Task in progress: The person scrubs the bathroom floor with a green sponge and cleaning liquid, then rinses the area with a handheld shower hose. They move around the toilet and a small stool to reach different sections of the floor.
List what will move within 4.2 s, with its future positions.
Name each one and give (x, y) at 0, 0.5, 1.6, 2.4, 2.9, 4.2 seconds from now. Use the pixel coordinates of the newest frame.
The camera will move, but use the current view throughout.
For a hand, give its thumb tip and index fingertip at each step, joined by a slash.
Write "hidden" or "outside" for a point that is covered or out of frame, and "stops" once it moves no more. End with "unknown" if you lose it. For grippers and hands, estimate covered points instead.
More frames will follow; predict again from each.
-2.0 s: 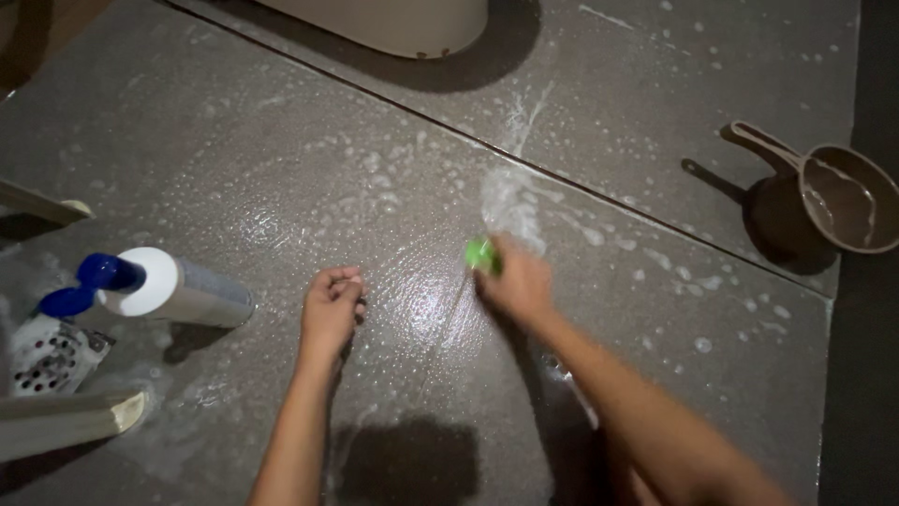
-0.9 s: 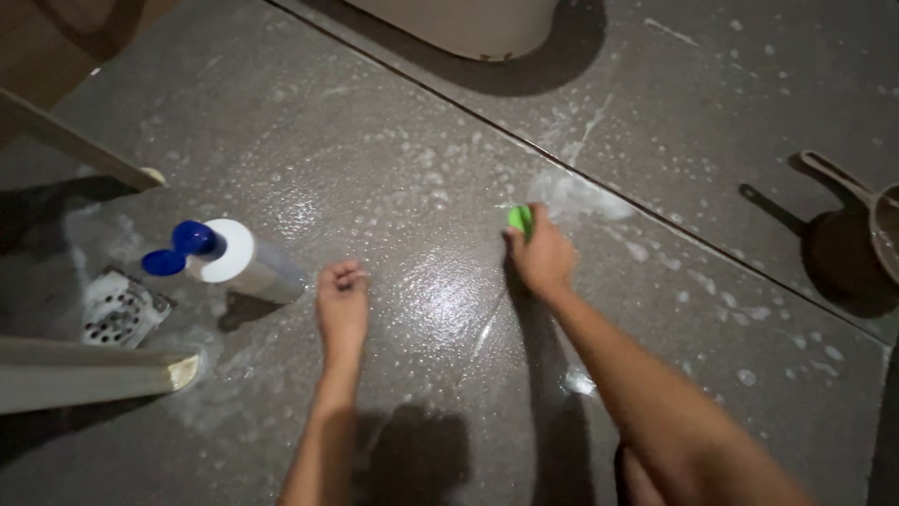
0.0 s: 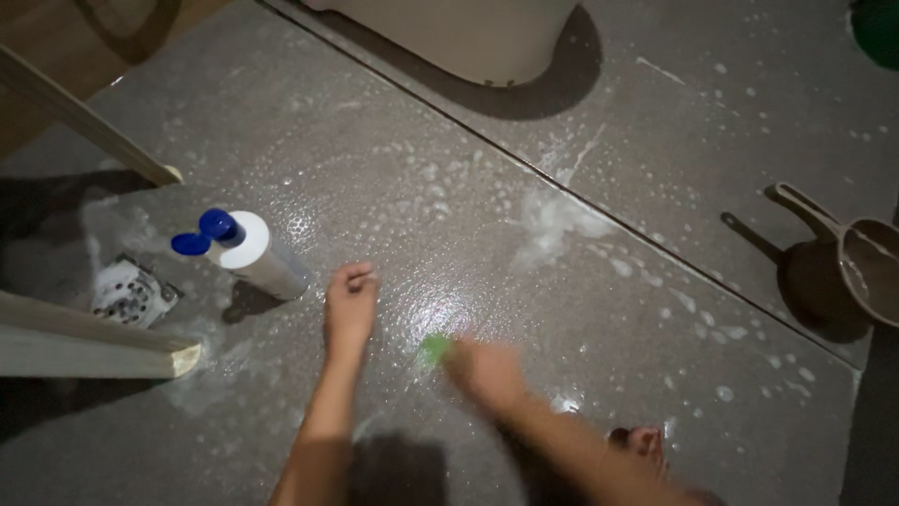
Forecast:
green scrub brush: (437, 350) (435, 254) (759, 316) (563, 269) (650, 273) (440, 248)
left hand: (374, 283)/(367, 272) (408, 271)/(400, 259) (564, 216)/(558, 205) (532, 233)/(529, 224) (455, 229)/(455, 224) (320, 276)/(282, 306)
right hand: (447, 359)/(451, 352) (442, 266)/(446, 245) (735, 310)/(774, 318) (580, 279)/(585, 280) (641, 276)/(665, 273) (433, 259)/(451, 231)

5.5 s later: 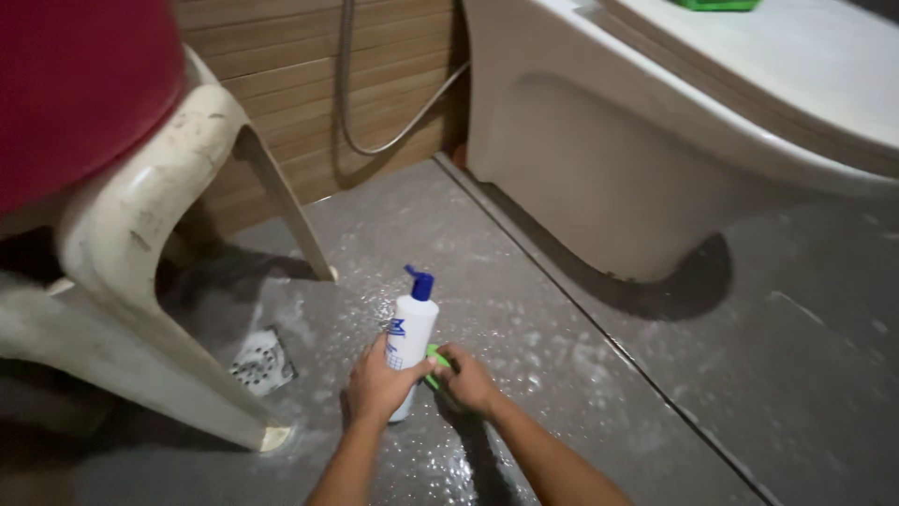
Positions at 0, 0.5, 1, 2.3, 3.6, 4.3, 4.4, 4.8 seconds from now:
green scrub brush: (438, 365) (496, 299) (525, 266) (714, 358) (774, 356) (810, 352) (813, 346) (861, 296)
white bottle with blue cap: (407, 344) (437, 316) (451, 305) (625, 271) (741, 289) (757, 274) (763, 272) (721, 258)
left hand: (436, 364)/(401, 341) (453, 346)/(414, 307) (472, 333)/(429, 293) (642, 297)/(617, 262) (772, 307)/(732, 268) (809, 274)/(758, 268) (815, 270)/(766, 268) (765, 268)/(728, 240)
right hand: (434, 366)/(436, 352) (504, 298)/(506, 297) (531, 267)/(532, 266) (729, 360)/(734, 357) (784, 351)/(782, 347) (823, 354)/(816, 356) (829, 351)/(821, 350) (875, 292)/(875, 298)

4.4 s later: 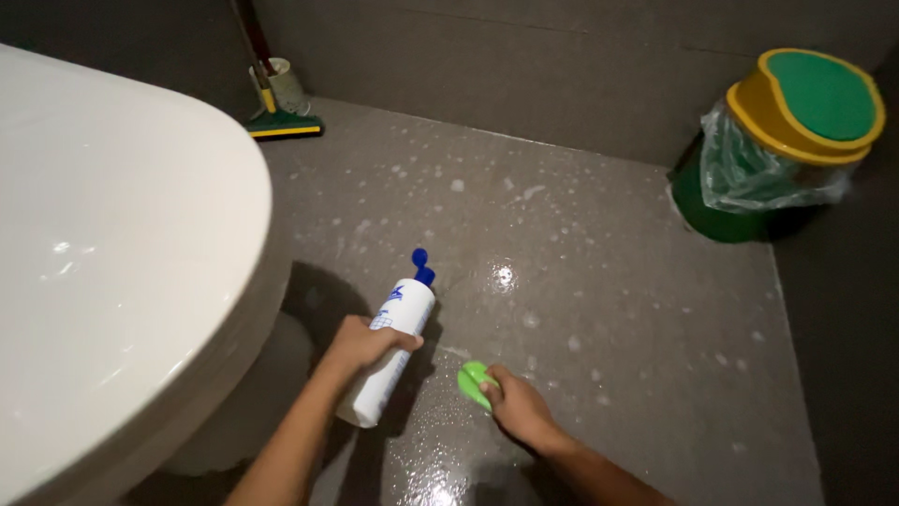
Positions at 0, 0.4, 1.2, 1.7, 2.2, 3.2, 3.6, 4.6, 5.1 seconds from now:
green scrub brush: (476, 384) (520, 269) (475, 260) (446, 285) (590, 371) (493, 337) (685, 297) (463, 251) (464, 246)
white bottle with blue cap: (388, 347) (370, 322) (375, 289) (353, 323) (355, 289) stops
left hand: (409, 346)/(388, 341) (398, 328)/(363, 302) (405, 299)/(368, 284) (385, 339)/(371, 345) (395, 343)/(376, 347) (441, 350)/(438, 342) (419, 323)/(416, 316) (436, 269)/(430, 276) (438, 271)/(437, 274)
right hand: (486, 388)/(489, 377) (525, 265)/(534, 260) (465, 281)/(483, 277) (444, 301)/(458, 298) (571, 376)/(588, 360) (503, 354)/(512, 333) (647, 297)/(668, 289) (470, 263)/(473, 243) (473, 254)/(472, 234)

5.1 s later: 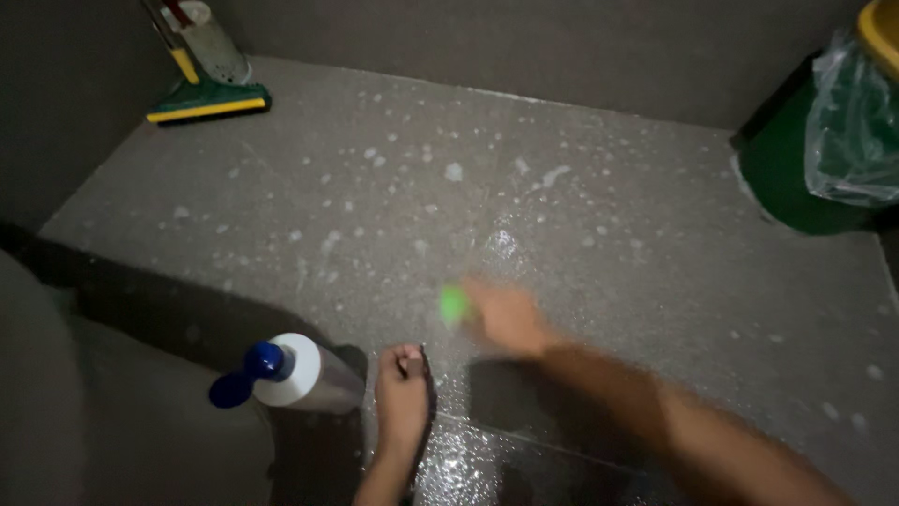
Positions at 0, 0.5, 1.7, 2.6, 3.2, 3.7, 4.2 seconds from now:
green scrub brush: (454, 304) (426, 428) (430, 457) (519, 432) (576, 421) (461, 457) hidden
white bottle with blue cap: (309, 377) (309, 377) (303, 382) (358, 432) (339, 442) (351, 492) hidden
left hand: (416, 353)/(415, 353) (411, 415)/(407, 405) (342, 418)/(278, 385) (393, 480)/(291, 426) (378, 493)/(270, 434) outside unknown
right hand: (466, 316)/(464, 285) (436, 417)/(446, 400) (437, 480)/(439, 439) (517, 459)/(536, 416) (567, 441)/(598, 407) (450, 474)/(462, 423) unknown

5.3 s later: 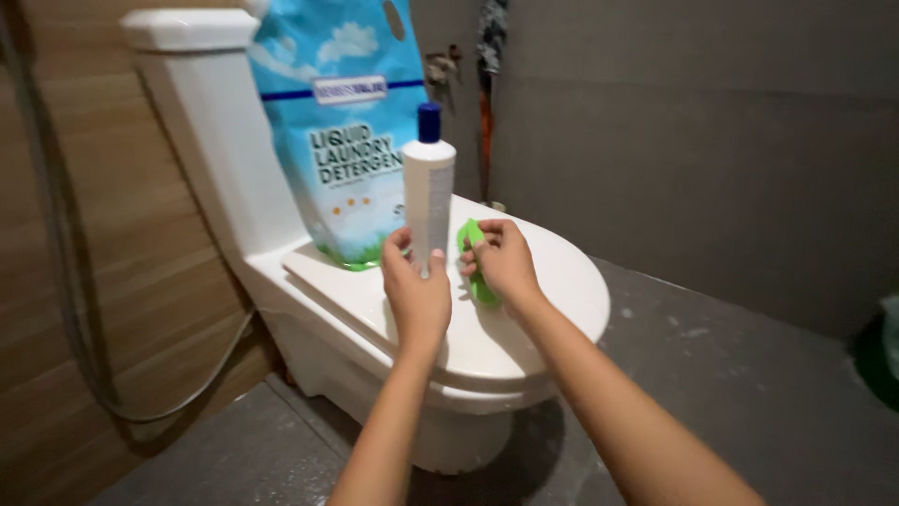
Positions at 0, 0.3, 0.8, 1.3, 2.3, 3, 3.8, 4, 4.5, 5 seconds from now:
green scrub brush: (475, 260) (505, 283) (386, 286) stops
white bottle with blue cap: (428, 197) (293, 214) stops
beige plastic water dipper: hidden hidden outside outside outside (752, 308) (551, 194) (439, 230) (66, 196) outside
left hand: (434, 254)/(407, 233) (492, 274)/(478, 252) (759, 378)/(750, 365) outside outside (770, 410)/(729, 408) (416, 379)/(454, 411) (314, 438)/(310, 455) (182, 389)/(199, 396) outside/(3, 439)
right hand: (478, 244)/(477, 228) (510, 267)/(504, 246) (746, 386)/(737, 379) outside outside (799, 469)/(783, 451) (527, 315)/(481, 336) (386, 334)/(362, 349) (24, 294)/(34, 307) outside

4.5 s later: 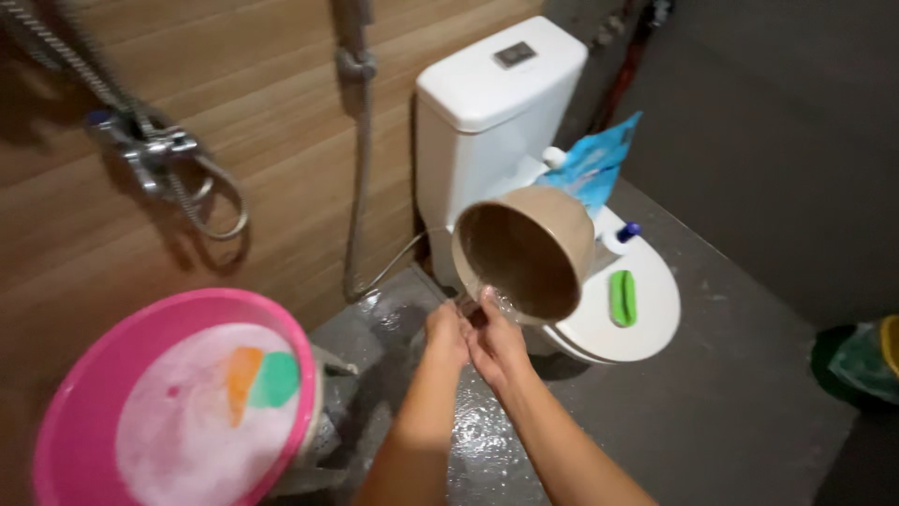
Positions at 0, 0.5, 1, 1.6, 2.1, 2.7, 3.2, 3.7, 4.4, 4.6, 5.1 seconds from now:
beige plastic water dipper: (523, 256) (346, 236) (189, 314) (191, 369) hidden hidden hidden hidden hidden hidden hidden
chrome handheld sprayer with hose: (353, 31) (353, 31) (353, 31) (353, 31) (359, 49) outside (498, 47) (695, 211) (820, 274) (820, 281) (832, 217)
left hand: (450, 298)/(461, 305) (347, 316)/(366, 306) (321, 338)/(337, 324) (397, 186)/(396, 173) (359, 103)/(363, 102) (337, 69)/(343, 77) (488, 136)/(504, 179) (615, 239)/(621, 261) (694, 289)/(705, 305) (703, 295)/(714, 305) (691, 275)/(705, 286)
right hand: (488, 291)/(475, 289) (346, 306)/(347, 294) (307, 331)/(300, 340) (403, 173)/(398, 165) (365, 98)/(382, 90) (340, 53)/(353, 43) (503, 128)/(504, 131) (673, 248)/(681, 259) (747, 296)/(739, 298) (748, 297)/(742, 299) (741, 246)/(734, 246)

